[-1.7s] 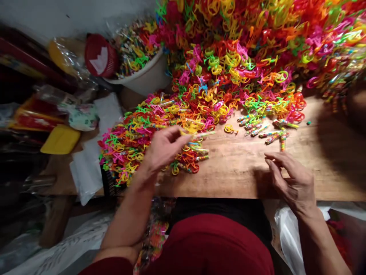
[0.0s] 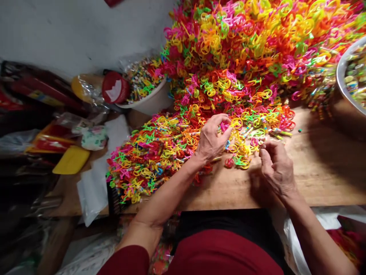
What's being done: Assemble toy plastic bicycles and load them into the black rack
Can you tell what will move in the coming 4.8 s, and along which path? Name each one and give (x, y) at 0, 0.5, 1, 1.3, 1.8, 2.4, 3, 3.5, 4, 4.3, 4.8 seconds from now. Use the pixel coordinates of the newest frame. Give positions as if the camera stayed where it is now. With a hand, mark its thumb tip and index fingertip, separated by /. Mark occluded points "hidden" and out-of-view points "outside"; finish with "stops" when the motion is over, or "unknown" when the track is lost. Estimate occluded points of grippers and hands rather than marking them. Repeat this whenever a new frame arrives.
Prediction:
yellow toy bicycle with yellow wheels: hidden (251, 149) (241, 156) (248, 162) (250, 168) (249, 177) (217, 187) hidden hidden hidden hidden
green toy bicycle with red and yellow wheels: (237, 163) (237, 163) (237, 163) (237, 163) (237, 163) (237, 163) (237, 163) (237, 163) (241, 159) (229, 160) (233, 166)
candy tube with colorful label: hidden (267, 150) (256, 155) (253, 161) (256, 165) (254, 176) (221, 188) hidden hidden hidden hidden
candy tube with colorful label: (280, 151) (280, 151) (280, 151) (280, 151) (280, 151) (280, 151) (280, 151) (280, 151) (284, 151) (286, 151) (244, 168)
left hand: (231, 128)/(230, 125) (243, 136)/(239, 130) (242, 154)/(245, 152) (248, 160)/(250, 160) (252, 164)/(252, 165) (254, 175)/(251, 179) (222, 184)/(219, 183) (233, 165)/(231, 158) (238, 165)/(233, 168) (233, 158)/(230, 162) (237, 166)/(237, 169)
right hand: (261, 152)/(262, 146) (257, 147)/(259, 155) (258, 162)/(248, 152) (258, 164)/(255, 159) (259, 168)/(255, 163) (259, 182)/(254, 176) (226, 198)/(219, 186) (272, 168)/(266, 162) (277, 152)/(278, 150) (284, 155)/(284, 147) (249, 176)/(242, 167)

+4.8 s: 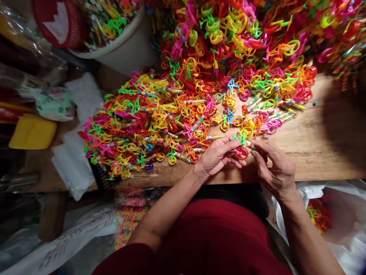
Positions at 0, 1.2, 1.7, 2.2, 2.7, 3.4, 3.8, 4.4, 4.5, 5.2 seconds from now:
green toy bicycle with red and yellow wheels: (242, 143) (256, 154) hidden hidden hidden hidden hidden hidden hidden hidden
blue toy bicycle with red wheel: (229, 117) (229, 117) (229, 117) (227, 111) (217, 96) (262, 124) (262, 125) (255, 148) (257, 149) (262, 152)
pink bicycle fork with yellow wheel: hidden hidden hidden hidden hidden hidden hidden (260, 132) (260, 135) (267, 137)
candy tube with colorful label: (250, 144) (258, 155) hidden hidden hidden hidden hidden hidden hidden hidden
yellow-green candy tube with colorful label: hidden hidden hidden hidden (288, 105) (274, 125) (267, 129) (262, 142) (264, 144) (268, 145)
left hand: (244, 142)/(241, 146) (260, 153)/(244, 155) (174, 105)/(160, 90) (226, 123)/(232, 114) (218, 95)/(211, 97) (268, 107)/(257, 126) (267, 120)/(260, 122) (264, 141)/(263, 143) (267, 142)/(262, 144) (277, 145)/(260, 148)
right hand: (253, 154)/(249, 143) (262, 164)/(253, 156) (254, 151)/(249, 140) (307, 116)/(302, 110) (295, 104)/(294, 108) (260, 127)/(261, 134) (256, 129)/(257, 130) (264, 144)/(262, 140) (265, 145)/(263, 142) (271, 143)/(266, 143)

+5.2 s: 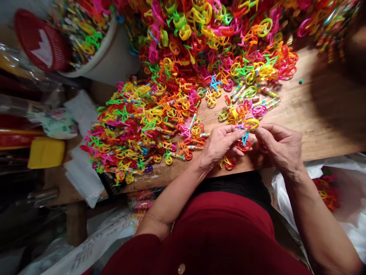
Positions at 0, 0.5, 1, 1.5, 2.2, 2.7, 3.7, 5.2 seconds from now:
blue toy bicycle with red wheel: (245, 139) (246, 138) (249, 141) (239, 140) (197, 147) (174, 141) (209, 142) (215, 145)
pink bicycle fork with yellow wheel: (249, 124) (250, 124) (255, 128) hidden hidden hidden (226, 144) (227, 147)
yellow-green candy tube with colorful label: (252, 132) (254, 132) (255, 137) (246, 136) (209, 151) (191, 152) (213, 156) (222, 160)
left hand: (256, 130)/(245, 136) (258, 130)/(244, 136) (265, 130)/(246, 139) (253, 129)/(240, 138) (207, 144)/(204, 146) (185, 138)/(188, 142) (218, 140)/(216, 142) (230, 143)/(225, 144)
right hand: (254, 129)/(252, 130) (258, 131)/(255, 133) (259, 136)/(255, 138) (248, 137)/(242, 136) (216, 159)/(207, 152) (212, 121)/(207, 123) (228, 138)/(224, 128) (226, 155)/(229, 145)

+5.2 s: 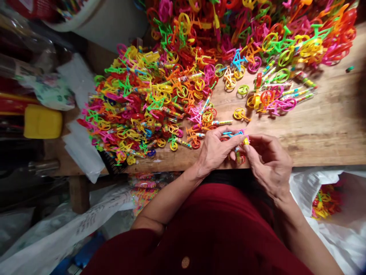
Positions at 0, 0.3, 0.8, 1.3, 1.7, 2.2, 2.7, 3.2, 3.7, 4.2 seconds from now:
blue toy bicycle with red wheel: (233, 136) (238, 137) (237, 138) (233, 140) (242, 141) (241, 139) (244, 145) (243, 142) (255, 148) (260, 153)
pink bicycle fork with yellow wheel: (245, 140) (261, 136) (250, 139) (247, 141) (252, 138) (254, 139) (256, 142) (256, 154) (263, 162) (265, 166)
yellow-green candy tube with colorful label: (238, 154) (244, 155) (244, 151) (245, 150) (245, 150) (246, 150) (249, 152) (239, 166) (241, 170) (245, 173)
left hand: (253, 136)/(243, 137) (255, 138)/(248, 136) (256, 141)/(246, 139) (243, 137)/(243, 139) (248, 135)/(249, 137) (253, 133)/(248, 136) (264, 141)/(253, 145) (269, 147)/(254, 149) (268, 156)/(261, 160) (272, 165)/(265, 164)
right hand: (243, 149)/(247, 138) (259, 142)/(258, 133) (252, 146)/(246, 140) (247, 145)/(242, 141) (249, 138)/(249, 138) (252, 146)/(247, 136) (255, 149)/(253, 135) (262, 147)/(256, 139) (270, 157)/(266, 159) (274, 157)/(270, 163)

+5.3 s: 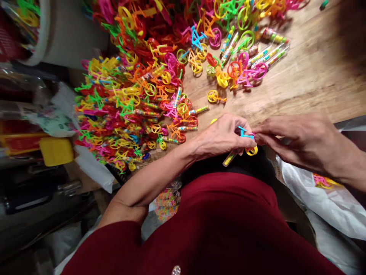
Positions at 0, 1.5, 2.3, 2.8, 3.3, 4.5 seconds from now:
blue toy bicycle with red wheel: (245, 134) (245, 123) (236, 110) (236, 112) (240, 112) (236, 110)
pink bicycle fork with yellow wheel: (252, 147) (253, 136) (260, 100) (250, 109) (255, 113) (251, 112)
yellow-green candy tube with colorful label: (230, 157) (233, 149) (244, 132) (247, 130) (252, 130) (249, 131)
left hand: (257, 146)/(251, 144) (261, 134)/(253, 133) (252, 106)/(242, 109) (255, 108)/(247, 108) (257, 110)/(249, 110) (248, 98)/(246, 111)

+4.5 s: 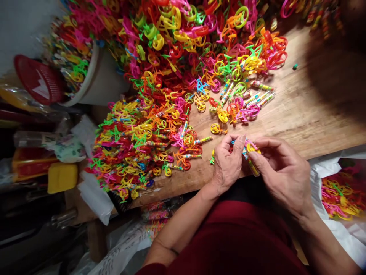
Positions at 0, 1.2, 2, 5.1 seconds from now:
blue toy bicycle with red wheel: (238, 144) (247, 147) (232, 144) hidden
yellow-green candy tube with colorful label: (251, 163) (250, 154) (246, 163) hidden
left hand: (247, 135)/(246, 143) (254, 137)/(254, 148) (250, 136)/(247, 146) (132, 241)/(135, 222)
right hand: (249, 151)/(253, 144) (253, 145)/(258, 146) (251, 149)/(249, 143) (173, 190)/(174, 178)

